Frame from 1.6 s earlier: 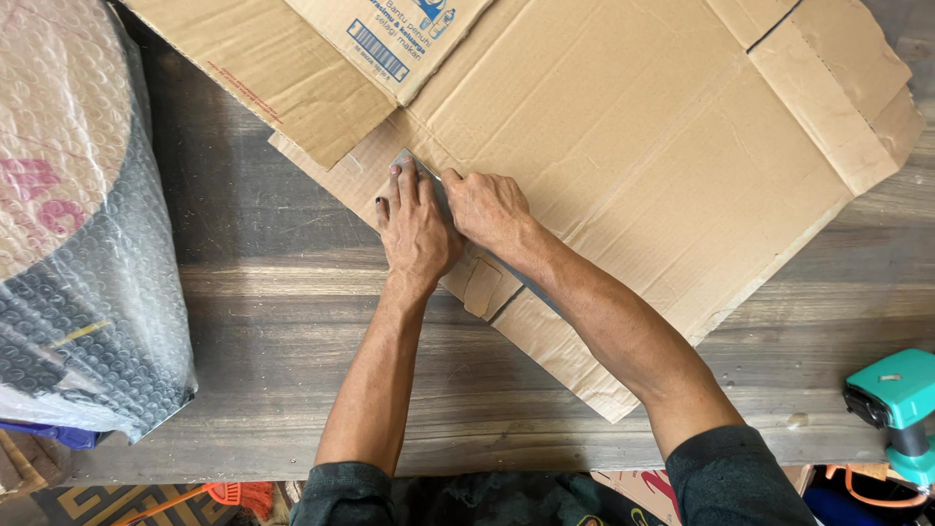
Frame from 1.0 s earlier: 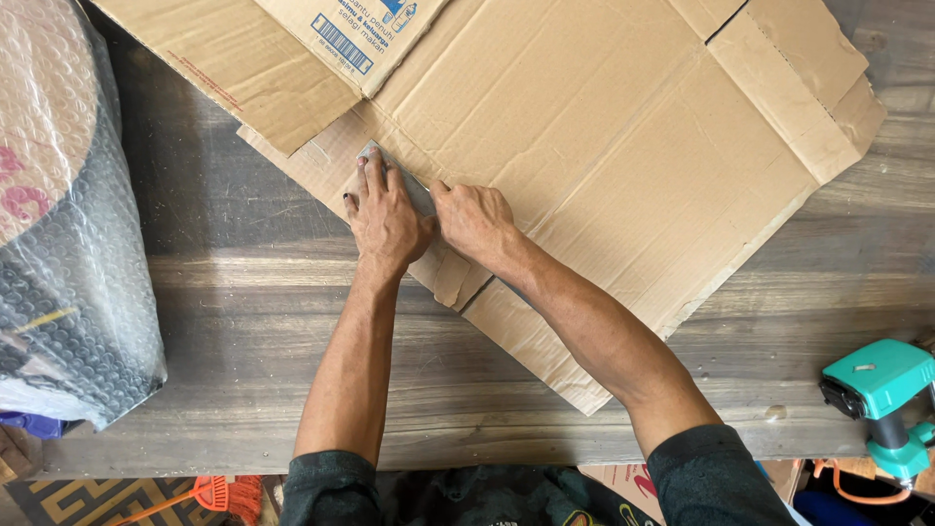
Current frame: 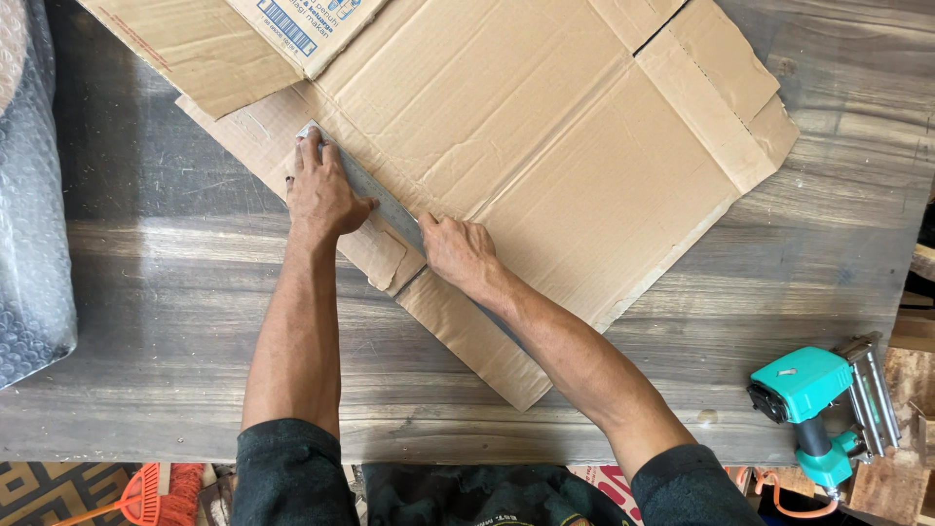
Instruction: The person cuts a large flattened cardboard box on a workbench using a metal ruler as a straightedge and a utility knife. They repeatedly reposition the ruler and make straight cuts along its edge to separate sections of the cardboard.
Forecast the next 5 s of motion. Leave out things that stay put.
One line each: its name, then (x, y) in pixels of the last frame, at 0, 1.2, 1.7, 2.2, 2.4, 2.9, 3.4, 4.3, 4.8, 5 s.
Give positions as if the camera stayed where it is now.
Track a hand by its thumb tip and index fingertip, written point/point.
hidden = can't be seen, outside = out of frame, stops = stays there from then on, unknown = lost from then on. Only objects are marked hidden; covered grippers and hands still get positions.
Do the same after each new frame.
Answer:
long metal ruler: (470, 300) (502, 319) (507, 322) (509, 325) (509, 327) (515, 333) (523, 340) (504, 317) (505, 319) (497, 310)
utility knife: (421, 222) (439, 234) (462, 258) (472, 269) (477, 272) (478, 272) (484, 281) (523, 317) (538, 334) (534, 331)
left hand: (379, 203)/(331, 145) (443, 255)/(391, 205) (445, 258)/(390, 203) (443, 258)/(388, 203) (442, 258)/(388, 203) (477, 287)/(439, 245) (489, 300)/(444, 247) (491, 302)/(446, 247) (489, 304)/(446, 253) (477, 294)/(451, 264)
right hand: (433, 239)/(433, 237) (450, 242)/(449, 241) (477, 268)/(476, 268) (485, 277)/(485, 275) (491, 282)/(490, 281) (488, 281)/(489, 278) (494, 289)/(496, 287) (529, 326)/(534, 327) (543, 344)/(549, 347) (540, 343)/(545, 343)

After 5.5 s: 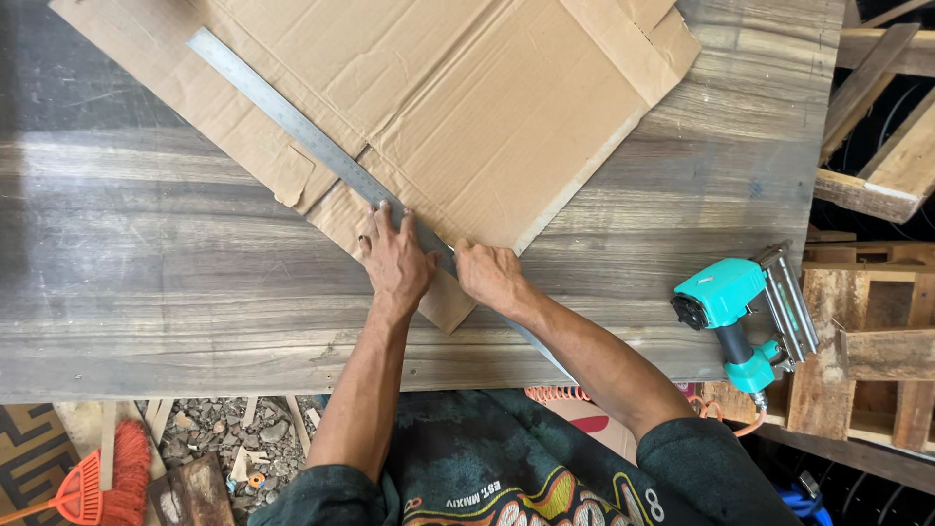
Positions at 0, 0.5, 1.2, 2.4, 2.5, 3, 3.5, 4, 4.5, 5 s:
flattened cardboard box: (387, 95) (387, 95) (387, 95) (387, 95) (387, 95) (410, 94) (414, 96) (389, 107) (404, 89) (403, 91)
long metal ruler: (422, 234) (421, 234) (404, 231) (437, 240) (445, 236) (450, 231) (461, 235) (462, 239) (469, 236) (487, 237)
utility knife: (454, 250) (468, 263) (499, 279) (465, 262) (467, 261) (475, 256) (487, 258) (486, 259) (491, 261) (503, 261)
left hand: (438, 259)/(410, 212) (438, 260)/(408, 214) (439, 274)/(416, 222) (379, 262)/(341, 246) (371, 255)/(332, 243) (394, 252)/(386, 244) (393, 257)/(388, 253) (341, 248)/(327, 250) (361, 219)/(344, 221) (365, 202)/(326, 190)
right hand: (463, 260)/(468, 262) (475, 273)/(480, 276) (498, 287)/(506, 287) (456, 275)/(468, 263) (458, 272)/(470, 266) (463, 261)/(479, 264) (477, 265)/(493, 270) (474, 264)/(492, 272) (481, 264)/(498, 272) (491, 265)/(509, 274)

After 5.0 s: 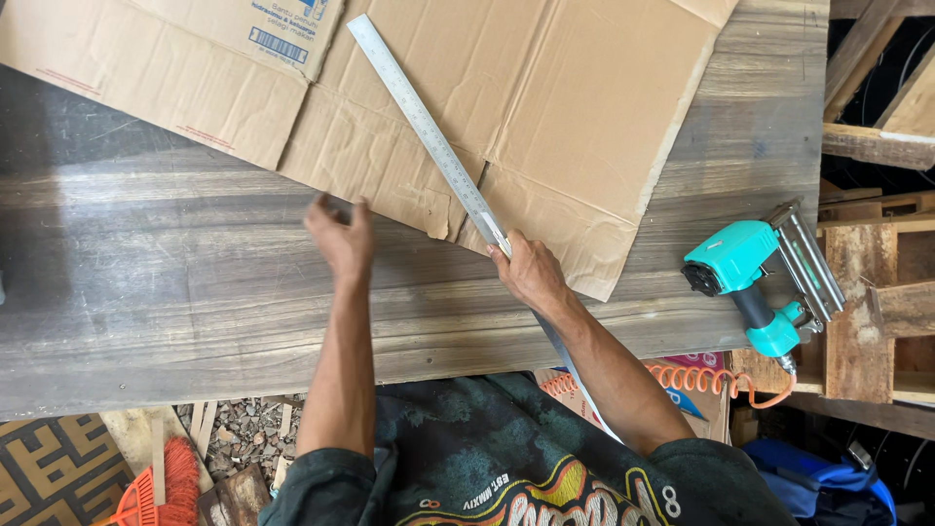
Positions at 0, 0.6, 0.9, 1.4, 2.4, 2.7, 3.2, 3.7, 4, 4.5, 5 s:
flattened cardboard box: (394, 95) (391, 90) (420, 93) (466, 97) (460, 94) (387, 85) (379, 85) (363, 71) stops
long metal ruler: (485, 222) (488, 225) (494, 226) (498, 232) (482, 229) (482, 225) (477, 220) (456, 231) (438, 247) (433, 253) (440, 258)
utility knife: (503, 244) (505, 246) (507, 250) (509, 267) (499, 272) (500, 267) (497, 271) (473, 282) (451, 296) (441, 311) (451, 271)
left hand: (365, 201)/(327, 194) (325, 177)/(318, 184) (430, 202)/(425, 211) (465, 204)/(455, 195) (342, 171)/(349, 184) (57, 160)/outside (123, 133)/outside (397, 222)/(372, 166) (399, 215)/(381, 165) (427, 205)/(418, 149) (437, 217)/(435, 166)
right hand: (491, 249)/(510, 257) (496, 252)/(514, 261) (497, 254)/(510, 265) (500, 272)/(514, 282) (491, 275)/(502, 287) (487, 271)/(505, 284) (485, 275)/(502, 285) (463, 284)/(475, 295) (437, 301)/(451, 313) (425, 312)/(440, 325) (440, 267)/(450, 275)

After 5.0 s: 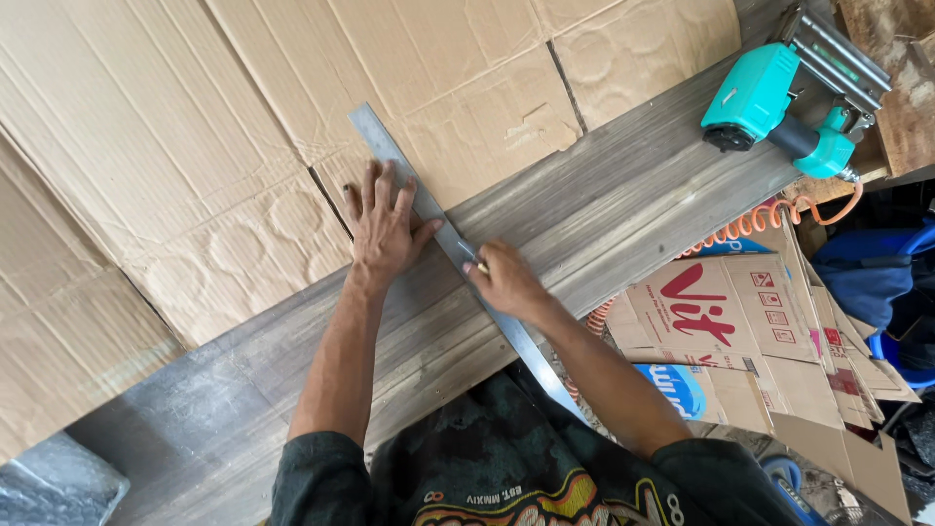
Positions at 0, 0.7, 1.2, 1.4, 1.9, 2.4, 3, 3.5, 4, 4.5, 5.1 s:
long metal ruler: (465, 263) (474, 283) (472, 278) (472, 277) (464, 272) (461, 278) (453, 268) stops
utility knife: (481, 267) (474, 223) (458, 207) (459, 207) (457, 207) (451, 206) (451, 178) (433, 185) stops
left hand: (442, 227)/(412, 179) (449, 240)/(409, 172) (450, 245)/(416, 174) (449, 244)/(414, 172) (446, 242)/(413, 171) (441, 246)/(410, 172) stops
right hand: (469, 271)/(481, 271) (458, 224)/(468, 229) (444, 206)/(453, 202) (444, 206)/(451, 202) (441, 206)/(451, 203) (439, 205)/(445, 203) (449, 180)/(451, 176) (430, 189)/(435, 186) stops

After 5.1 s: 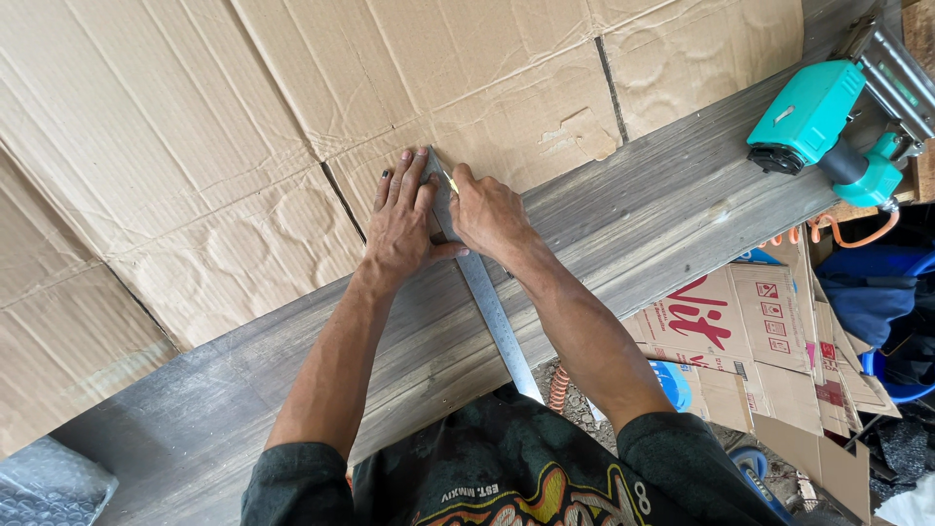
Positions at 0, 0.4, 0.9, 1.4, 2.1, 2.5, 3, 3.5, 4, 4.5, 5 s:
utility knife: (457, 193) (461, 199) (466, 212) (473, 228) (477, 237) (478, 241) (483, 244) (572, 168) (557, 158) (556, 161) (576, 158)
right hand: (457, 198)/(460, 194) (459, 202)/(462, 199) (464, 215)/(467, 213) (470, 233)/(475, 230) (474, 246)/(479, 244) (474, 248)/(479, 246) (479, 253)/(476, 251) (515, 193)/(509, 192) (497, 191)/(505, 193) (497, 195)/(498, 194) (510, 179)/(509, 178)

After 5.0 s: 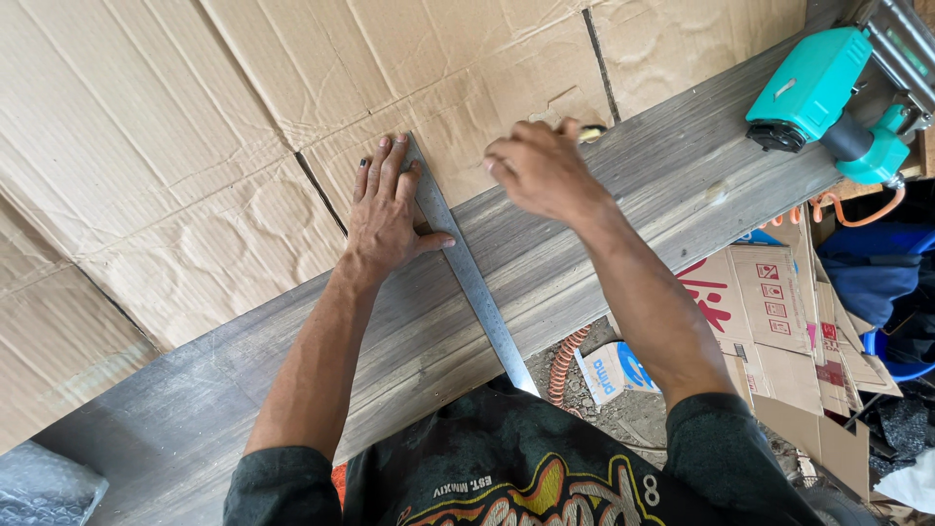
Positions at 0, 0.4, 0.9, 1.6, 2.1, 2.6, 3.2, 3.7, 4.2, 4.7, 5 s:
long metal ruler: (465, 267) (465, 268) (465, 271) (463, 280) (456, 282) (493, 312) (754, 301) (895, 136) (857, 106) (822, 44) outside
utility knife: (562, 140) (492, 189) (463, 223) (489, 218) (476, 245) (470, 242) (536, 198) (575, 126) (504, 122) (441, 138) (493, 106)
left hand: (455, 250)/(417, 168) (452, 250)/(416, 169) (453, 251)/(418, 167) (447, 254)/(425, 166) (441, 279)/(414, 175) (457, 284)/(416, 184) (447, 217)/(411, 167) (446, 185)/(391, 157) (451, 103)/(434, 111) (418, 145)/(418, 163) (469, 143)/(461, 171)
right hand: (493, 164)/(494, 163) (488, 199)/(487, 206) (462, 238)/(474, 243) (481, 230)/(487, 237) (453, 261)/(471, 254) (446, 253)/(471, 258) (527, 228)/(548, 215) (581, 159)/(595, 138) (514, 158)/(521, 141) (458, 152)/(472, 152) (513, 155)/(513, 112)

